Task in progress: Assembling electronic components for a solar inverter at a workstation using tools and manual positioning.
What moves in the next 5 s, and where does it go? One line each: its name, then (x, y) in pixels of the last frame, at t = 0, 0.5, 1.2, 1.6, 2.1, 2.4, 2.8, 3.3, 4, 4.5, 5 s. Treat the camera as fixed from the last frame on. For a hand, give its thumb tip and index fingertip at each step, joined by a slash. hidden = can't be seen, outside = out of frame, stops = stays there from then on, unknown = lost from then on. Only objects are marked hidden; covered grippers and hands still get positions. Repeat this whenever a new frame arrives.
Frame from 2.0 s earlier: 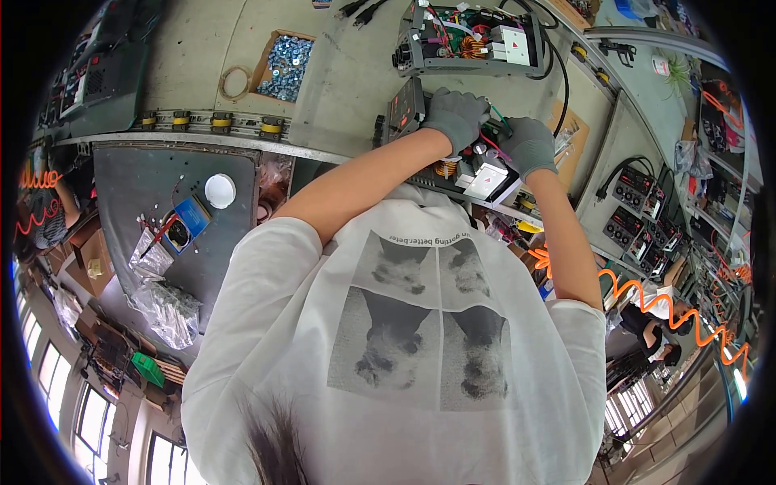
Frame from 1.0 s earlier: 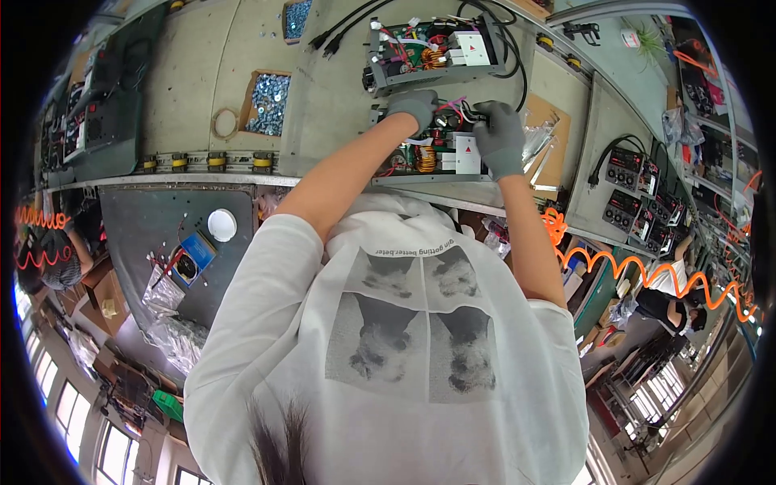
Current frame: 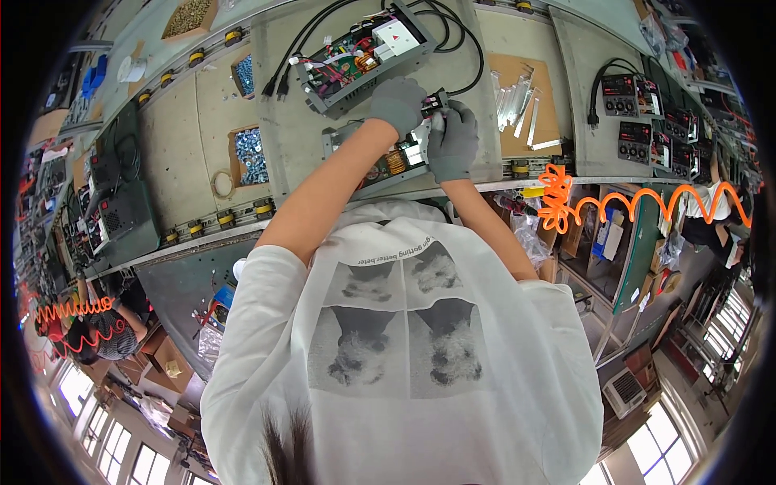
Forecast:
left hand: (417, 103)/(419, 100) (421, 105)/(422, 100) (422, 105)/(426, 98) (435, 119)/(438, 109) (414, 110)/(419, 101) (412, 110)/(418, 100) (415, 110)/(421, 101) (396, 81)/(384, 60) (324, 88)/(311, 79) (321, 106)/(300, 86) (325, 102)/(300, 82)
right hand: (436, 116)/(443, 110) (436, 115)/(443, 109) (439, 112)/(447, 111) (443, 116)/(448, 107) (442, 120)/(454, 105) (443, 122)/(451, 107) (441, 116)/(450, 109) (444, 118)/(455, 112) (407, 23)/(416, 22) (416, 27)/(425, 11) (396, 27)/(401, 22)

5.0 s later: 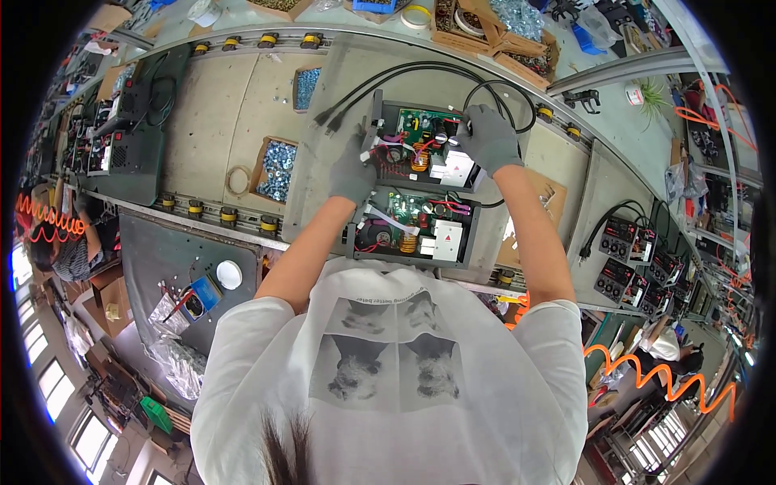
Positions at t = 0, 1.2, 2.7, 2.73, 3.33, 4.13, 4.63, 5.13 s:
open inverter chassis with circuit board: (422, 147) (439, 155) stops
left hand: (370, 161)/(356, 129) (463, 133)/(470, 120) (462, 133)/(467, 125) (461, 134)/(466, 128) (470, 117)/(466, 120) (464, 129)/(462, 119) (465, 115)/(466, 106) (472, 116)/(470, 108)
right hand: (464, 125)/(470, 121) (489, 141)/(484, 121) (471, 136)/(477, 129) (472, 136)/(477, 129) (480, 125)/(484, 120) (474, 135)/(476, 128) (479, 131)/(481, 126) (480, 135)/(486, 132)

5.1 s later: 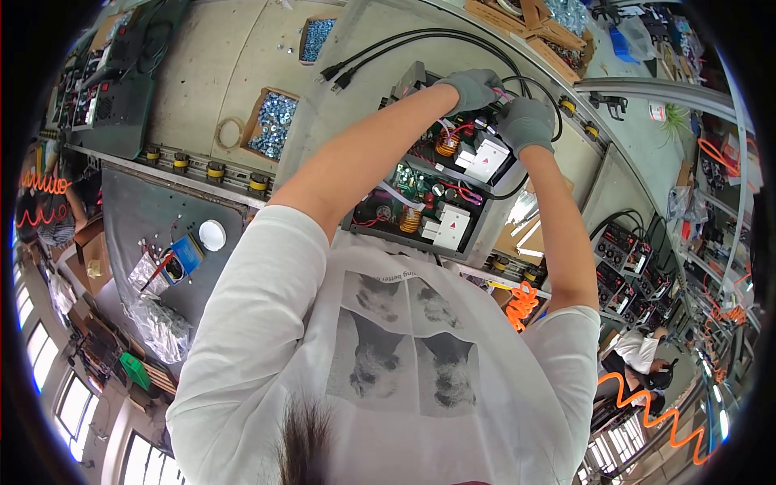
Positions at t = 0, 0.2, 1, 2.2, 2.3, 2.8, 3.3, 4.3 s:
left hand: (497, 96)/(495, 87) (497, 97)/(497, 89) (497, 102)/(496, 94) (501, 106)/(498, 96) (499, 105)/(497, 96) (492, 103)/(488, 96) (482, 89)/(479, 84) (483, 115)/(489, 113)
right hand: (502, 118)/(509, 115) (504, 118)/(506, 114) (499, 114)/(508, 114) (504, 116)/(510, 115) (504, 116)/(511, 114) (496, 111)/(502, 110) (460, 129)/(455, 122) (510, 138)/(512, 140)

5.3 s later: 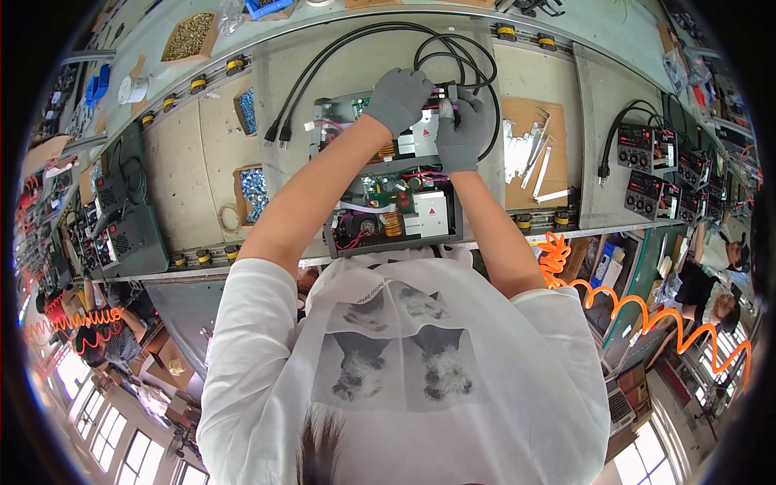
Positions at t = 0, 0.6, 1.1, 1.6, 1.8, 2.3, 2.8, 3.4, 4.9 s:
open inverter chassis with circuit board: (382, 130) (383, 129) (382, 127) (381, 124) (380, 124) (378, 126) (384, 116) (380, 108) (380, 108)
left hand: (414, 99)/(422, 90) (429, 101)/(432, 88) (433, 105)/(430, 99) (432, 107)/(430, 97) (427, 102)/(426, 95) (426, 99)/(430, 91) (354, 127)/(351, 107) (340, 208)/(327, 191) (343, 190)/(337, 176)
right hand: (444, 102)/(449, 103) (446, 102)/(450, 100) (441, 102)/(447, 94) (441, 102)/(454, 92) (438, 105)/(457, 89) (438, 107)/(453, 92) (441, 94)/(466, 77) (428, 157)/(441, 131) (374, 190)/(368, 185)

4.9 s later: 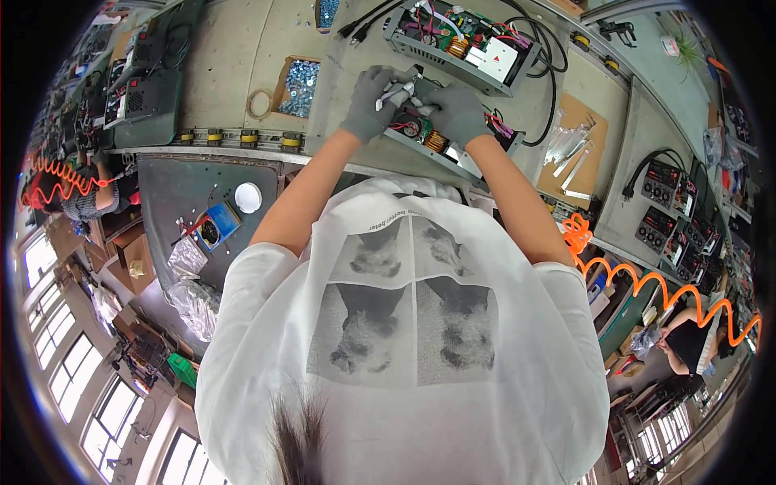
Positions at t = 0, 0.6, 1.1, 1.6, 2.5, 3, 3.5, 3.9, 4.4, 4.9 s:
left hand: (405, 94)/(406, 77) (402, 92)/(397, 73) (401, 89)/(396, 71) (390, 82)/(394, 65) (410, 93)/(405, 87) (392, 74)/(387, 82) (371, 69)/(381, 68) (371, 72)/(382, 74) (378, 77)/(383, 79) (376, 69)/(381, 68)
right hand: (431, 110)/(426, 104) (419, 111)/(419, 108) (413, 110)/(414, 106) (411, 112)/(409, 106) (419, 107)/(421, 100) (419, 104)/(422, 96) (409, 106)/(410, 103) (410, 108)/(411, 103) (412, 105)/(410, 105) (404, 128)/(400, 123)

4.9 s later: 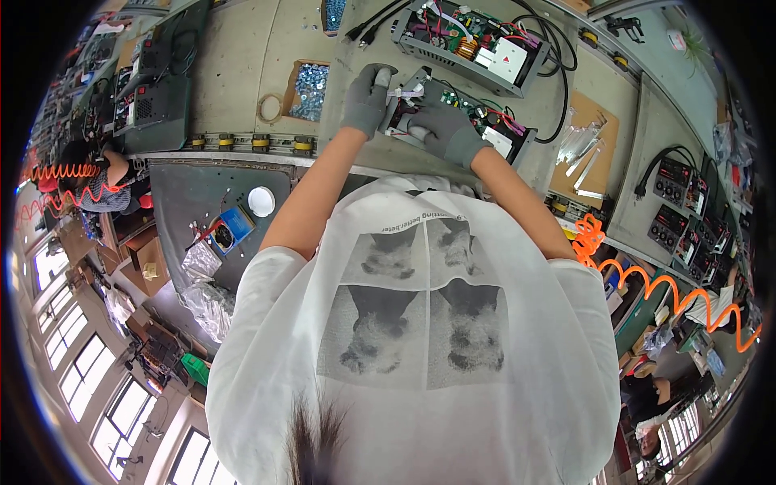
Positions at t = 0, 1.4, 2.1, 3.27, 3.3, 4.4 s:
left hand: (386, 73)/(391, 71) (386, 73)/(389, 66) (416, 93)/(415, 83) (413, 90)/(412, 78) (414, 90)/(414, 78) (421, 101)/(419, 91)
right hand: (415, 132)/(411, 126) (422, 97)/(432, 95) (455, 80)/(462, 72) (429, 98)/(436, 89) (428, 99)/(435, 88) (415, 111)/(428, 104)

